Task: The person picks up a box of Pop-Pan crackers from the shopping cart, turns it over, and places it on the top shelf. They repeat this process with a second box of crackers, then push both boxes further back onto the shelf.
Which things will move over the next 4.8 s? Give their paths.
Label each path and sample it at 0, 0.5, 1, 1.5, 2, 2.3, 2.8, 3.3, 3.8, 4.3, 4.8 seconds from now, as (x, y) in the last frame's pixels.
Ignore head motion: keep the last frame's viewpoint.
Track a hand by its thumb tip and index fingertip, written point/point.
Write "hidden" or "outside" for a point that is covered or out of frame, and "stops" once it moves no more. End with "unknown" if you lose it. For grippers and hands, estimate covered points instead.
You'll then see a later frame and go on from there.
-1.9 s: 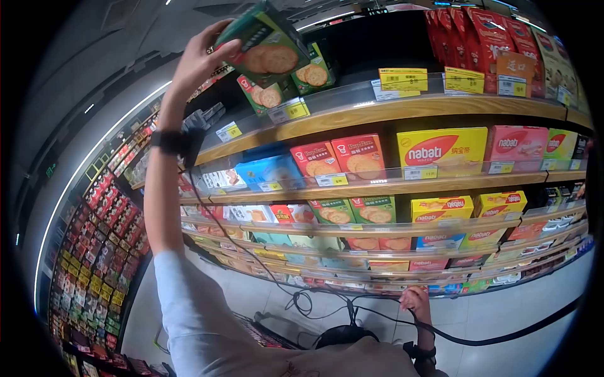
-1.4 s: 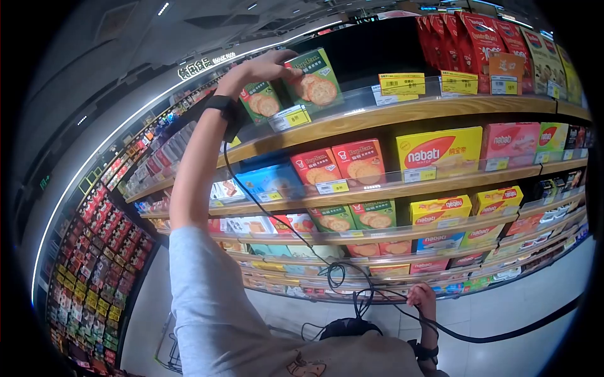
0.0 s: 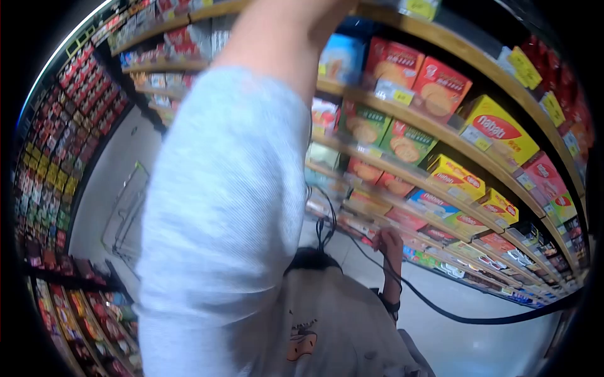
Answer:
yellow snack bag: hidden (190, 238) (209, 278) (186, 274) (171, 233) (171, 233) (171, 233) (171, 233) hidden hidden hidden
red snack box: hidden (230, 306) (230, 306) (230, 306) (219, 304) (216, 298) (216, 298) (216, 298) hidden hidden hidden
red snack box: hidden hidden hidden hidden (225, 284) (227, 289) (188, 295) (177, 264) hidden hidden hidden

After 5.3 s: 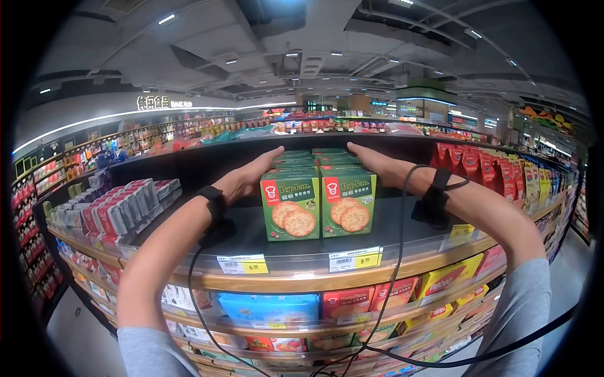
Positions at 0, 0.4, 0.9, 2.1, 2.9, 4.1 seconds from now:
green Pop-Pan cracker box: (348, 203) (348, 203) (350, 206) (352, 204) (354, 203) (358, 212)
left hand: (282, 146)/(293, 163) (284, 151)/(293, 166) (294, 149)/(294, 169) (315, 156)/(300, 162) (314, 159)/(303, 158) (311, 163)/(307, 157)
right hand: (347, 144)/(342, 164) (343, 148)/(338, 167) (340, 143)/(339, 166) (316, 154)/(326, 162) (315, 156)/(325, 162) (320, 166)/(321, 161)

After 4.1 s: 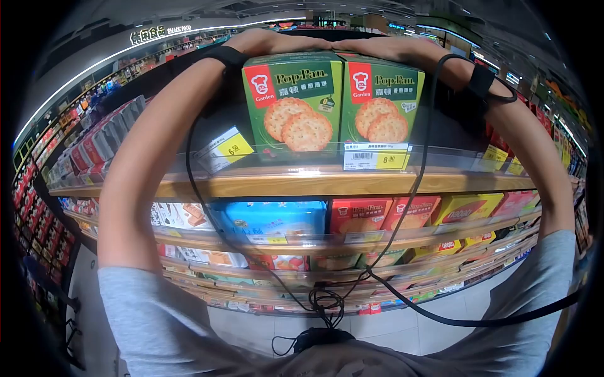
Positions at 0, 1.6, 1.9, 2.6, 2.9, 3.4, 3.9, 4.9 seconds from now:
green Pop-Pan cracker box: (295, 106) (286, 116) stops
white and yellow price tag: (223, 150) (223, 150) (223, 150) (227, 156) (223, 158) (219, 164) stops

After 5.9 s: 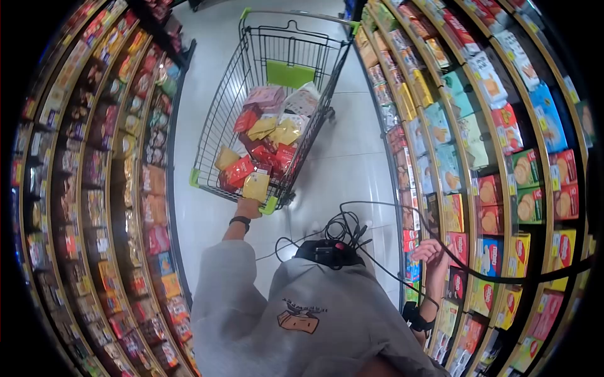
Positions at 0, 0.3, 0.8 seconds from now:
shopping cart with green trim: (272, 118) (254, 127) (249, 139)
left hand: (259, 215)/(260, 205) (255, 230)/(250, 209) (281, 175)/(274, 174)
right hand: (452, 241)/(425, 241) (445, 222)/(418, 225) (440, 183)/(416, 192)

